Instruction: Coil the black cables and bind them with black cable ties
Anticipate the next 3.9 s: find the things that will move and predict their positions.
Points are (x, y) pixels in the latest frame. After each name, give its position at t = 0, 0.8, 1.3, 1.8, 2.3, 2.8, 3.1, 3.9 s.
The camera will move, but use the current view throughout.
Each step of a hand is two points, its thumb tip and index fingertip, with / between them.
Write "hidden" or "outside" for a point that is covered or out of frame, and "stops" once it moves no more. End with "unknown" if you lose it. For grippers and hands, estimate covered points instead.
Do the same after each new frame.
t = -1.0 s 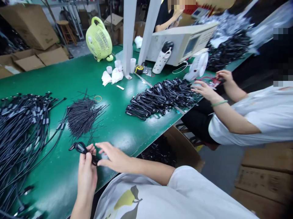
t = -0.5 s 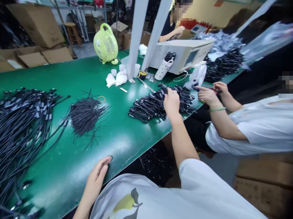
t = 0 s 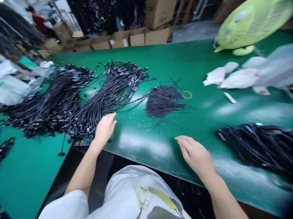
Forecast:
black cable: hidden (125, 134) (98, 108) (109, 137) (154, 141) (141, 118) (144, 121) (158, 138)
left hand: (117, 121)/(118, 115) (109, 146)/(117, 140) unknown
right hand: (182, 144)/(176, 139) (129, 121)/(126, 111) (116, 108)/(126, 104) (184, 152)/(184, 150) (196, 128)/(192, 126) (176, 147)/(171, 144) (169, 146)/(167, 147) (166, 138)/(166, 131)

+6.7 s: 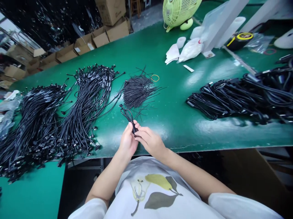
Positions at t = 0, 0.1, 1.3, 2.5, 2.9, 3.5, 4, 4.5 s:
black cable: (132, 123) (132, 122) (120, 125) (117, 120) (138, 134) (137, 133) (134, 128) (139, 132)
left hand: (133, 120)/(136, 122) (134, 122)/(136, 123) (70, 131)/(75, 134) (113, 133)/(118, 137) (132, 140)/(138, 142) (133, 135)/(140, 139) (123, 125)/(130, 130) (138, 137)/(143, 138)
right hand: (137, 137)/(132, 135) (138, 136)/(134, 135) (188, 135)/(183, 138) unknown

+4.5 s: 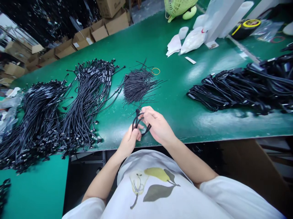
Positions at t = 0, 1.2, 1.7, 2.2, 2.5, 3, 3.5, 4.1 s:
black cable: (140, 123) (149, 140) (144, 133) (145, 132) (144, 126) (140, 119) (142, 119) (138, 121)
black cable tie: hidden hidden hidden hidden hidden (152, 117) (138, 123) (137, 124)
left hand: (139, 128)/(144, 131) (150, 140)/(152, 146) (145, 135)/(144, 140) (147, 134)/(144, 140) (141, 128)/(142, 133) (139, 119)/(141, 119) (141, 123)/(143, 120) (137, 124)/(140, 118)
right hand: (144, 113)/(144, 120) (144, 109)/(144, 122) (148, 134)/(147, 133) (149, 134)/(150, 134) (149, 119)/(150, 119) (153, 117)/(154, 117) (140, 128)/(140, 128) (140, 127)/(143, 129)

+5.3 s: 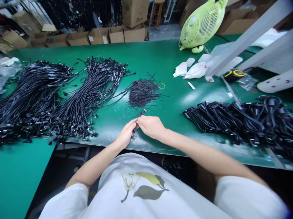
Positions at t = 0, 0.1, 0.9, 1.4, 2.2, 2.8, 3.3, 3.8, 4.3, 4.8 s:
black cable: (137, 123) (135, 122) (137, 127) (130, 129) (134, 133) (132, 134) (132, 129) (134, 134) (142, 120) (139, 127)
black cable tie: (136, 123) (135, 122) (137, 129) (131, 129) (134, 133) (132, 134) (132, 129) (134, 134) (143, 120) (139, 127)
left hand: (138, 123)/(142, 120) (137, 121)/(141, 119) (136, 134)/(142, 138) (135, 130)/(139, 129) (140, 139)/(141, 135) (137, 135)/(139, 133) (136, 131)/(137, 133) (135, 126)/(139, 138) (132, 118)/(131, 108) (137, 120)/(138, 117)
right hand: (138, 124)/(139, 127) (138, 121)/(138, 126) (138, 128)/(140, 134) (137, 130)/(138, 135) (139, 127)/(138, 125) (139, 127)/(136, 126) (138, 122)/(139, 122) (138, 132)/(139, 132) (144, 126)/(147, 123) (140, 133)/(141, 133)

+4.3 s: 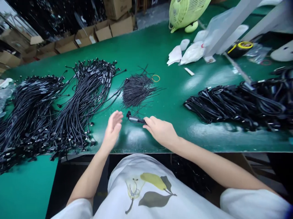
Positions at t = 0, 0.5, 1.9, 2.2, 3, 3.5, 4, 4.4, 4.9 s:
black cable: (139, 120) (135, 129) (139, 124) (148, 126) hidden hidden hidden hidden hidden
black cable: hidden hidden hidden hidden hidden hidden (82, 117) (73, 106) (77, 82)
black cable tie: (140, 120) (135, 129) hidden hidden hidden hidden hidden hidden hidden
left hand: (124, 122)/(123, 111) (130, 124)/(131, 120) (141, 125)/(140, 109) (145, 125)/(143, 111) (103, 123)/(105, 118) (72, 117)/(71, 118) (78, 121)/(82, 122) (59, 118)/(59, 112) (14, 138)/(15, 136)
right hand: (142, 127)/(144, 122) (138, 134)/(140, 134) (139, 126)/(133, 117) (142, 127)/(139, 119) unknown

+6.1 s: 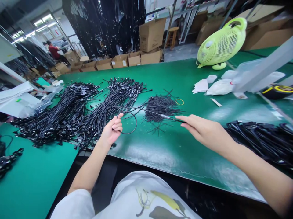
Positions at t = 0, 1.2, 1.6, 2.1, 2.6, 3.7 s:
black cable: (134, 117) (153, 138) (154, 143) (158, 144) (158, 140) hidden
left hand: (117, 117)/(120, 114) (153, 139)/(151, 148) (156, 141)/(157, 151) (161, 145)/(161, 152) (157, 145)/(153, 154) (152, 145)/(151, 151)
right hand: (184, 125)/(176, 120) (159, 118)/(152, 125) (158, 114)/(149, 125) (160, 115)/(155, 125) (158, 147)/(151, 140) (153, 146)/(155, 149)

